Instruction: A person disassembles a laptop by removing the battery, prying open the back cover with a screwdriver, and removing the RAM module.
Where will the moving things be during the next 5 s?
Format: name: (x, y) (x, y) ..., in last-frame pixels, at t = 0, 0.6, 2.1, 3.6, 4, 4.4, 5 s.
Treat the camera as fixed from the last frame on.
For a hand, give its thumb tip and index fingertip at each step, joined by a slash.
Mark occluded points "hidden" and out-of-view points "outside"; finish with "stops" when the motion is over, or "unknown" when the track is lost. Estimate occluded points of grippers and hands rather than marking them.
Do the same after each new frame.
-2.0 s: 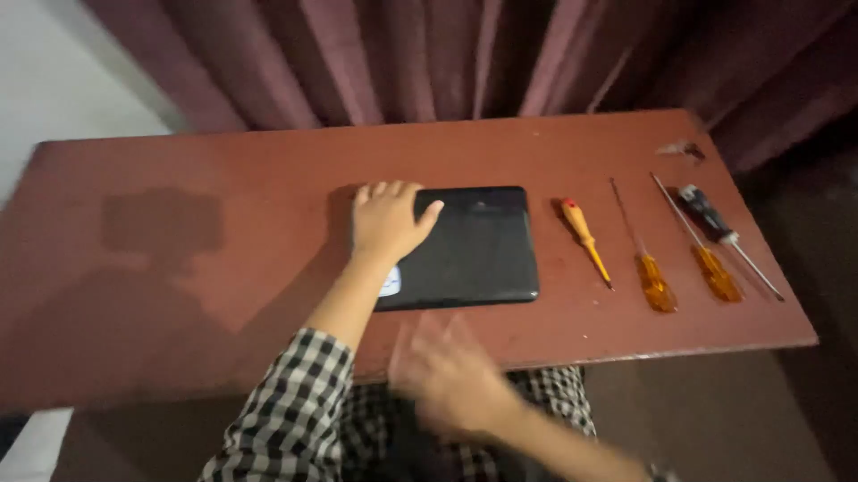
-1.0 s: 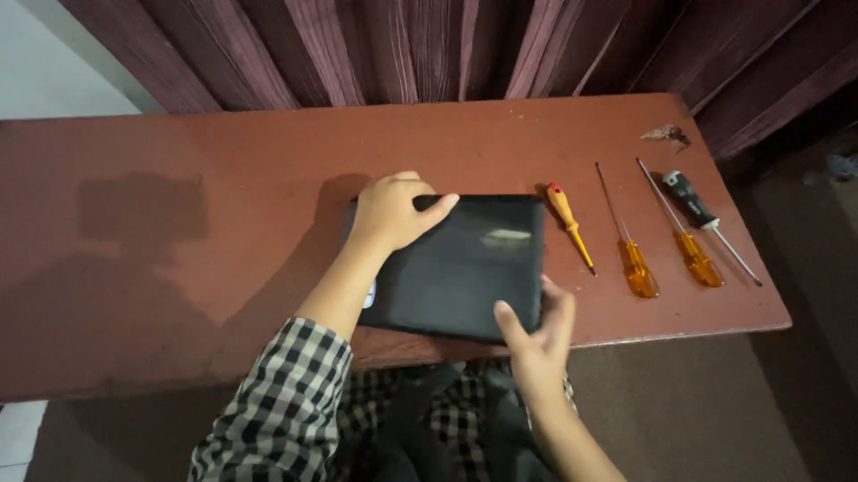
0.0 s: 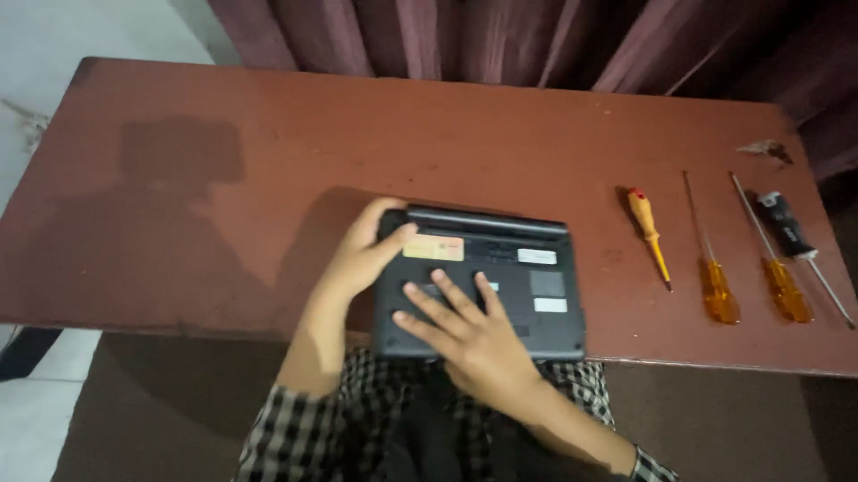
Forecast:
black laptop: (479, 287) (527, 284) stops
black laptop battery: (485, 221) (528, 223) (531, 215) (525, 217) (527, 216) (527, 217) (491, 170)
left hand: (408, 227)/(406, 209) (463, 223)/(472, 211) (519, 227)/(507, 206) (438, 242)/(451, 233) (447, 247)/(458, 231) (478, 224)/(468, 195) (444, 187)/(434, 172)
right hand: (457, 348)/(398, 317) (507, 353)/(472, 295) (608, 267)/(602, 242) (578, 251)/(605, 212) (576, 253)/(607, 212) (581, 250)/(591, 234) (580, 251)/(586, 213)

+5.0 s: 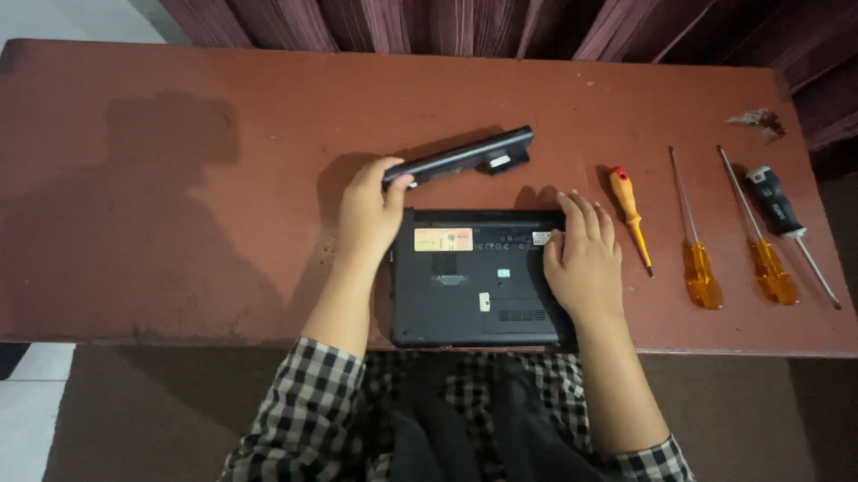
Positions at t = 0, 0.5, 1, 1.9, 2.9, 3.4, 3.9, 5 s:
black laptop: (485, 278) (485, 278) (485, 278) (493, 226) stops
black laptop battery: (460, 155) (374, 135) (242, 196) (235, 208) (235, 208) (235, 208) (235, 208) (163, 180)
yellow screwdriver with red cap: (631, 217) (631, 217) (623, 227) (616, 203) (595, 212) (584, 217) (582, 216) (593, 219)
left hand: (410, 176)/(399, 160) (333, 172)/(321, 161) (227, 253)/(213, 259) (462, 294)/(443, 205) (456, 268)/(438, 211) (457, 268)/(439, 213) (458, 268)/(441, 214) (221, 203)/(138, 175)
right hand: (555, 239)/(561, 198) (649, 234)/(654, 199) (628, 242)/(644, 201) (591, 211)/(628, 181) (569, 228)/(575, 209) (567, 215)/(554, 223) (568, 221)/(569, 211) (563, 230)/(583, 207)

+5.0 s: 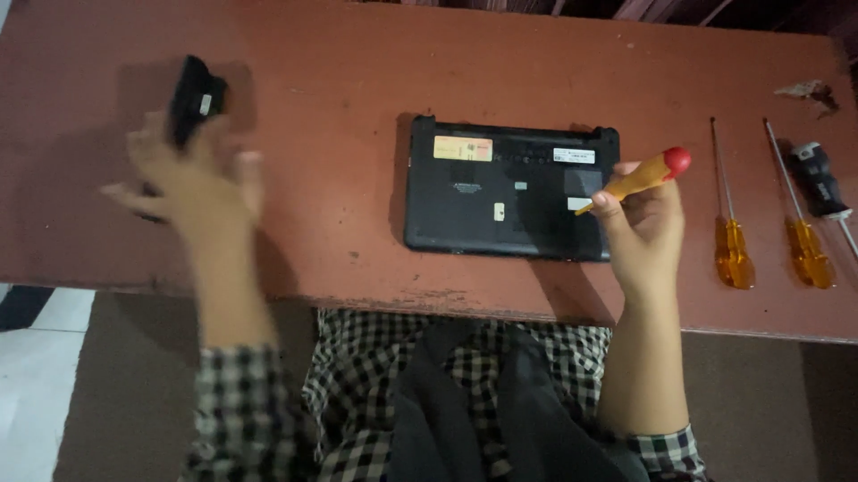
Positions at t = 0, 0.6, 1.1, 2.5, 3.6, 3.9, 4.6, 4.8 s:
black laptop battery: (182, 123) (173, 140) stops
yellow screwdriver with red cap: (631, 182) (634, 182) (628, 178) (618, 175) (519, 179) (534, 174) stops
left hand: (240, 152)/(156, 118) (463, 202)/(457, 171) stops
right hand: (596, 194)/(619, 171) (612, 198)/(604, 190) (600, 186)/(615, 176) (598, 188)/(609, 169) (506, 198)/(514, 172) (520, 193)/(511, 191) (525, 175)/(517, 178) (520, 179)/(517, 177)

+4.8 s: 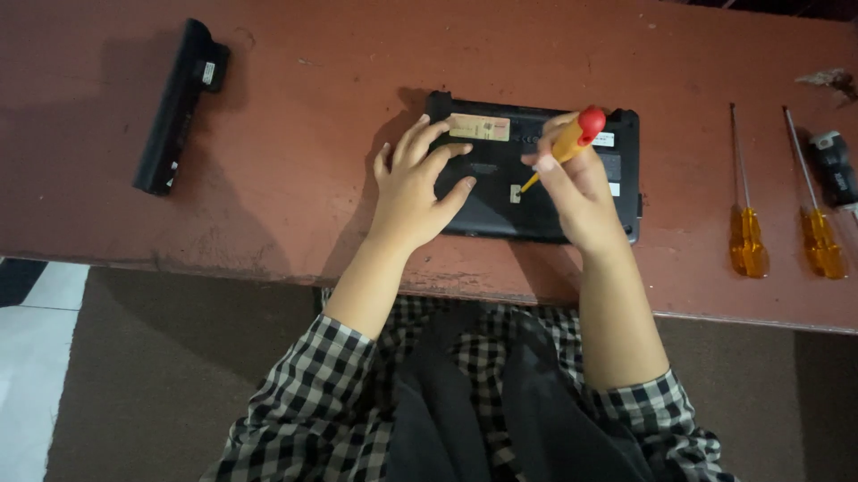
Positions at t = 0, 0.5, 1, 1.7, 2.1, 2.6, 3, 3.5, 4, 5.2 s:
yellow screwdriver with red cap: (560, 150) (556, 137) (562, 147) (565, 162) (571, 152) (563, 148) (672, 161) (721, 206) (714, 215) (717, 207)
right hand: (541, 156)/(537, 155) (553, 151)/(551, 120) (541, 153)/(562, 125) (533, 168)/(543, 161) (559, 165)/(553, 151) (552, 163)/(547, 139) (633, 172)/(628, 166) (692, 203)/(724, 193) (665, 212)/(732, 198) (692, 211)/(702, 197)

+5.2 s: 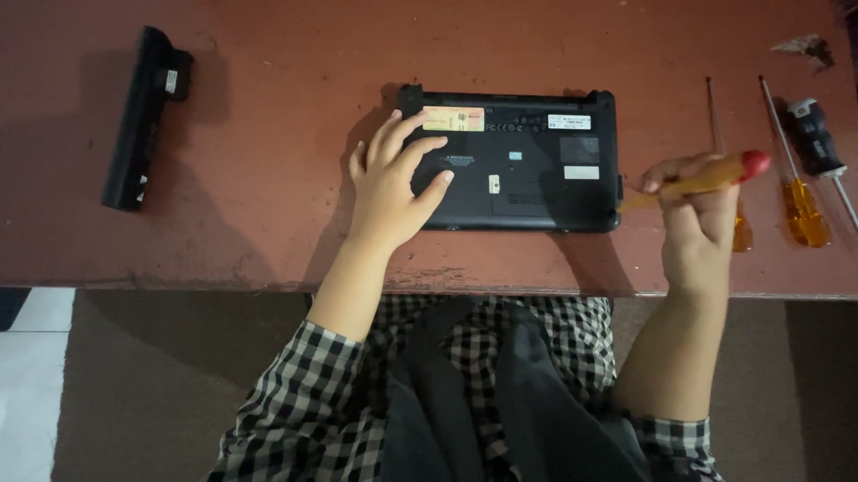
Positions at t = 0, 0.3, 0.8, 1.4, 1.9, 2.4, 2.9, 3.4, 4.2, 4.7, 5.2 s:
yellow screwdriver with red cap: (693, 183) (680, 183) (691, 180) (686, 170) (686, 181) (687, 186) (685, 180) (696, 179) (681, 163) (686, 173) (678, 174)
left hand: (446, 174)/(447, 148) (447, 175)/(446, 149) (447, 174)/(446, 148) (447, 173)/(446, 148) (447, 173)/(446, 147) (445, 173)/(446, 148) (479, 289)/(529, 272) (704, 229)/(742, 206) (507, 405)/(499, 412) (425, 178)/(395, 115) (429, 177)/(399, 116)
right hand: (669, 189)/(677, 174) (648, 187)/(672, 169) (657, 182)/(674, 168) (661, 186)/(676, 160) (653, 190)/(676, 170) (647, 186)/(665, 179) (664, 185)/(669, 174) (671, 185)/(682, 175) (657, 176)/(666, 163) (664, 185)/(661, 170) (658, 194)/(668, 160)

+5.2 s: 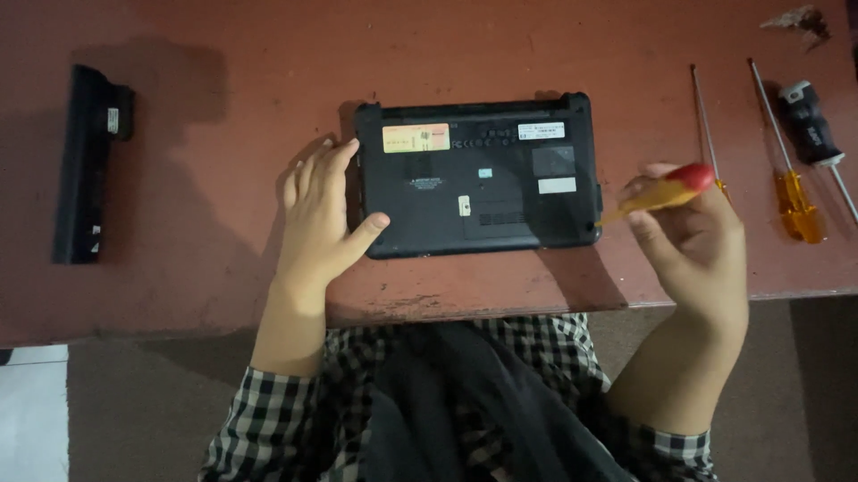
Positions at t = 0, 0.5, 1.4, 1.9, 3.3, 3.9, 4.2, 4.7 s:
yellow screwdriver with red cap: (654, 195) (670, 195) (699, 222) (617, 242) (396, 206) (376, 209) (375, 197) (360, 196)
left hand: (389, 215)/(355, 145) (388, 212)/(356, 146) (439, 239)/(413, 174) (443, 262)/(459, 257) (382, 183)/(360, 113) (373, 177)/(355, 110) (375, 176)/(353, 111) (372, 168)/(356, 111)
right hand: (634, 217)/(643, 180) (658, 214)/(671, 180) (660, 216)/(696, 200) (590, 245)/(628, 221) (374, 223)/(384, 184) (345, 235)/(364, 193) (372, 217)/(344, 187) (357, 218)/(336, 184)

